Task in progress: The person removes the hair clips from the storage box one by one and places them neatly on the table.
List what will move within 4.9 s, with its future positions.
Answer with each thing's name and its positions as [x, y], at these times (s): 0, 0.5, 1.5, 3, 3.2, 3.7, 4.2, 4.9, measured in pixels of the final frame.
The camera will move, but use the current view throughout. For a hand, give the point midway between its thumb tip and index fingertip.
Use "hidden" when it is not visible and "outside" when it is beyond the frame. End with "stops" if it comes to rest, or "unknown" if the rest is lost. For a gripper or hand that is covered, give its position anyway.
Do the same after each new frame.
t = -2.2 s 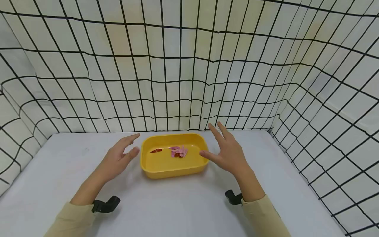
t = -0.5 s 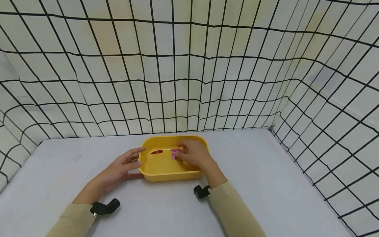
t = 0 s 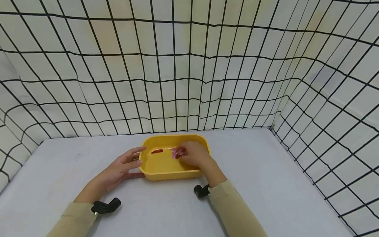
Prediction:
pink hair clip: hidden hidden hidden hidden hidden [183, 143] [187, 139] [211, 133]
right hand: [172, 155] [174, 157] [178, 154] [173, 148] [174, 142] [176, 141] [178, 138] [202, 131]

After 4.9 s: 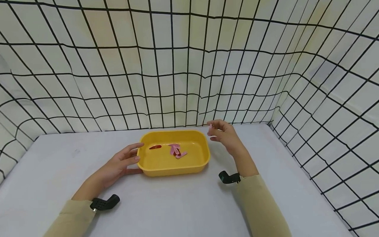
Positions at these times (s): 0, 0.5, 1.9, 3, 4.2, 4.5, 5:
pink hair clip: [210, 130] [212, 131] [214, 142] [214, 148] stops
right hand: [201, 127] [203, 127] [207, 135] [207, 144] [203, 134] [199, 133] [189, 137]

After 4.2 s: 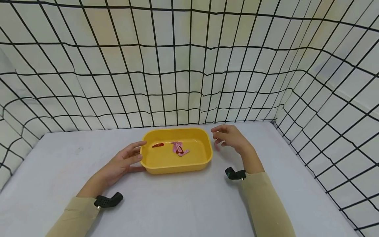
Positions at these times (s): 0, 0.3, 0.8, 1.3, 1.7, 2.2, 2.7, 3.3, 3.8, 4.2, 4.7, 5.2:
right hand: [205, 133] [201, 132] [192, 135] [180, 144] [173, 145] [168, 150] [170, 150] [172, 150] [169, 148] [169, 143] stops

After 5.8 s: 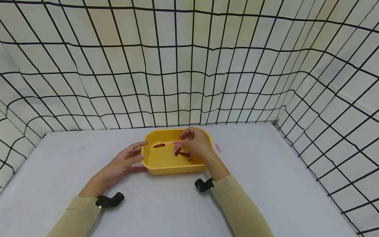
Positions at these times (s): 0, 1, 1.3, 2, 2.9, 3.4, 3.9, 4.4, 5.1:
pink hair clip: [179, 143] [188, 135] [189, 130] [210, 128] [217, 123] [218, 122] [222, 128] [222, 138] [221, 145]
right hand: [174, 140] [180, 129] [182, 126] [205, 121] [208, 120] [210, 120] [214, 125] [214, 133] [213, 142]

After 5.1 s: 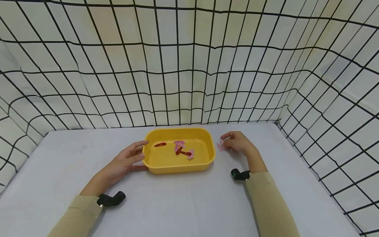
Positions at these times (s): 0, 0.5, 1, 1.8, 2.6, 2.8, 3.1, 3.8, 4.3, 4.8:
dark red hair clip: [185, 153] [185, 153] [185, 153] [185, 153] [185, 153] [185, 153] [185, 153] [184, 153] [185, 149] [186, 145]
right hand: [215, 141] [214, 143] [215, 139] [202, 130] [183, 135] [176, 134] [174, 139] [175, 148] [176, 152] [171, 148]

